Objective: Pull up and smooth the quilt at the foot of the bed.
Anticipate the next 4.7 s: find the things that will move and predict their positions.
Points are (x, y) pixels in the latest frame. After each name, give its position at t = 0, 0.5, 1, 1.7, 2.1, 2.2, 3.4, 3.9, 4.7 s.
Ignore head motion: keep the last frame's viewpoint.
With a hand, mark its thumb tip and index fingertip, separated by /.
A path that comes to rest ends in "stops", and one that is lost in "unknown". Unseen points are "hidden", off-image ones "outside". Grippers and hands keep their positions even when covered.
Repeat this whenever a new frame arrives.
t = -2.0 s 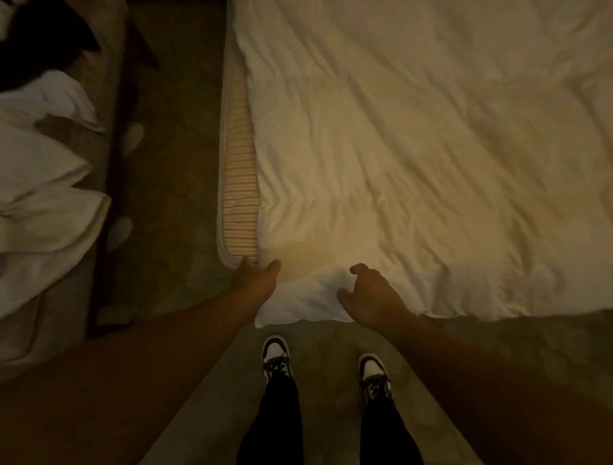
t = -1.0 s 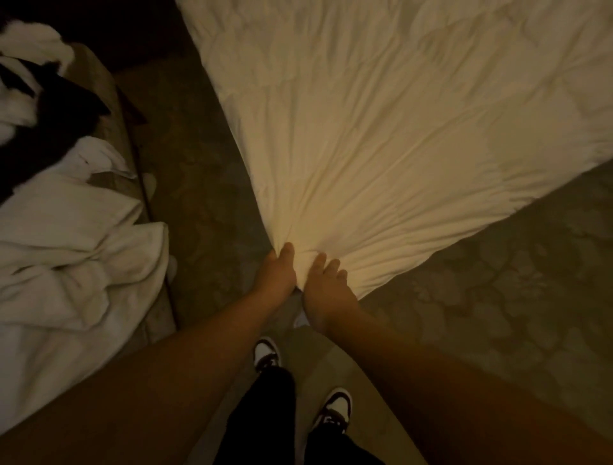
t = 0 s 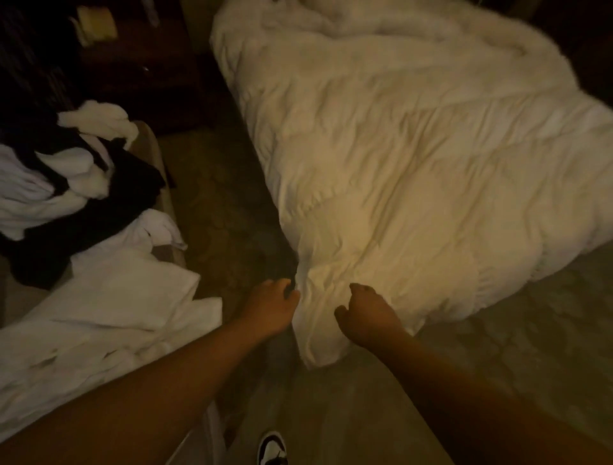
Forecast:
left hand: (297, 282)/(288, 270) (281, 159)/(267, 155) (288, 68)/(275, 77) (241, 3)/(235, 21) outside outside outside outside outside
right hand: (338, 298)/(350, 283) (329, 161)/(348, 137) (347, 77)/(362, 61) (276, 2)/outside outside outside outside outside outside

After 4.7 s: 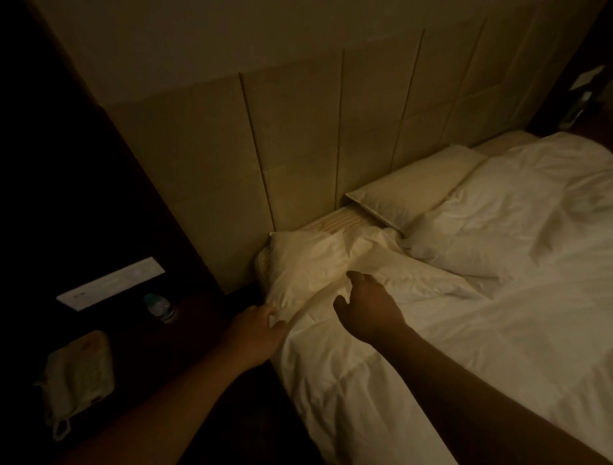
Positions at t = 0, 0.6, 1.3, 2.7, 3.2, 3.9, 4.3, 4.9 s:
white quilt: (498, 326) (498, 326) (372, 281) (344, 276) (360, 275) (343, 260) outside outside
left hand: (287, 319)/(278, 312) (299, 264)/(291, 258) (310, 277)/(297, 254) (253, 283)/(236, 274) (286, 269)/(259, 266) (255, 248)/(241, 250) (302, 257)/(295, 245) (511, 332)/(507, 303)
right hand: (335, 293)/(349, 268) (339, 260)/(353, 248) (332, 263)/(359, 261) (284, 268)/(291, 257) (316, 263)/(341, 264) (308, 239)/(314, 241) (328, 269)/(343, 261) (601, 398)/outside

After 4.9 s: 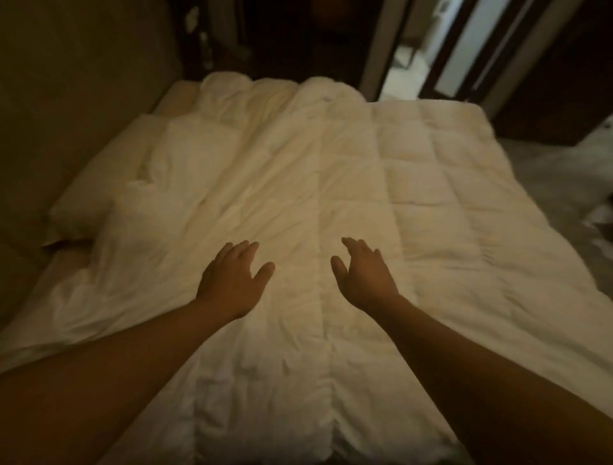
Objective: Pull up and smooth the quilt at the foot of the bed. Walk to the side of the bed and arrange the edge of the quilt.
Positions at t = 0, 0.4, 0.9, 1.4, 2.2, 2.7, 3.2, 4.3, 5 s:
white quilt: (326, 230) (326, 230) (326, 230) (326, 230) (326, 230) (326, 230) outside (456, 144) (456, 144)
left hand: (281, 259)/(265, 238) (507, 296)/(480, 269) outside outside outside outside outside outside outside
right hand: (344, 255)/(354, 236) (581, 310)/(586, 292) outside outside outside outside outside outside outside

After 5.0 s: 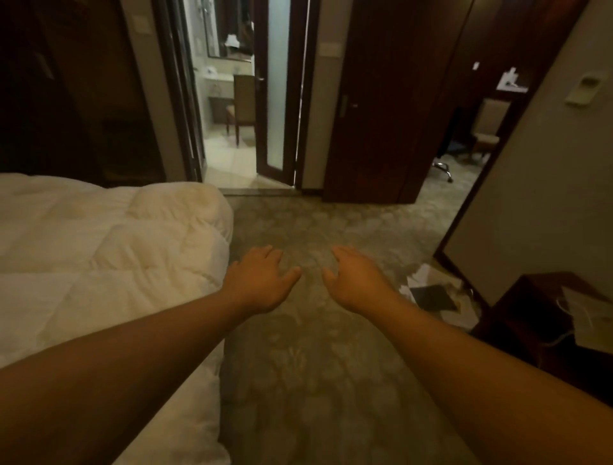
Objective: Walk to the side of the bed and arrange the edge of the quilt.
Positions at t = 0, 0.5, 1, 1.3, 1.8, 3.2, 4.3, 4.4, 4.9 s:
white quilt: (96, 268) (96, 268) (96, 268) (96, 268) (96, 268) (96, 268) (159, 170) (160, 161) (153, 175)
left hand: (300, 262)/(281, 242) (310, 183)/(291, 173) (311, 138)/(293, 133) (289, 131)/(274, 126) (259, 119)/(247, 115) (214, 155)/(203, 159) (177, 163)/(177, 166) (174, 161)/(173, 161) (210, 167)/(205, 176)
right hand: (323, 260)/(335, 236) (331, 182)/(333, 167) (326, 145)/(325, 135) (306, 135)/(302, 131) (277, 116)/(272, 115) (218, 149)/(215, 152) (191, 172)/(190, 176) (186, 165)/(184, 168) (215, 168)/(218, 170)

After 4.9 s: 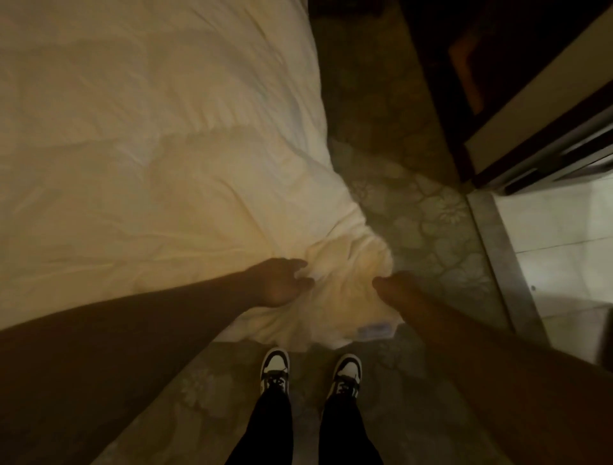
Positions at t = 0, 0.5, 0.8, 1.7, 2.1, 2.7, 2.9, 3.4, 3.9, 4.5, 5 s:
white quilt: (153, 153) (37, 14) (37, 14) (37, 14) (37, 14) (37, 14) (37, 14) (37, 14) (37, 14) (37, 14) outside
left hand: (316, 276)/(304, 263) (400, 156)/(362, 129) outside outside outside outside outside outside outside outside outside
right hand: (374, 273)/(390, 276) (452, 146)/(446, 141) outside outside outside outside outside outside outside outside outside

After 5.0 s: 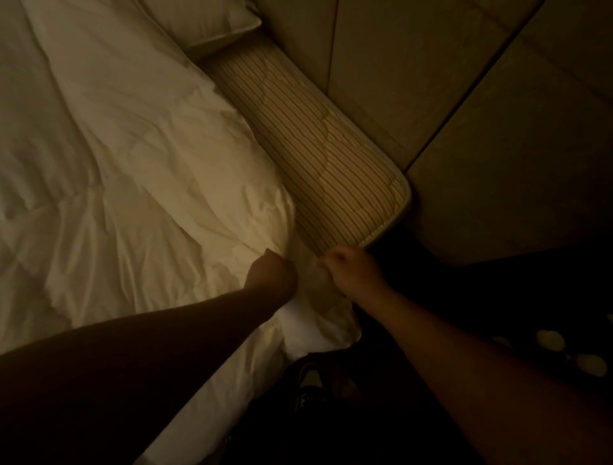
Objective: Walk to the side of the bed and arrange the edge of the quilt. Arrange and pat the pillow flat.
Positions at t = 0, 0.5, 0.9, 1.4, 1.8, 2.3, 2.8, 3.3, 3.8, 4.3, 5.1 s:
white quilt: (125, 201) (147, 153) (221, 148) (144, 212) (144, 212) outside outside outside outside outside outside
left hand: (284, 259)/(272, 259) (390, 203)/(381, 199) (425, 211)/(410, 192) (243, 295)/(216, 264) (189, 375)/(152, 344) outside outside outside unknown
right hand: (320, 256)/(317, 259) (373, 153)/(383, 151) (433, 162)/(445, 149) (286, 262)/(292, 223) (214, 320)/(204, 280) (114, 446)/(109, 397) (132, 447)/(128, 439) outside unknown

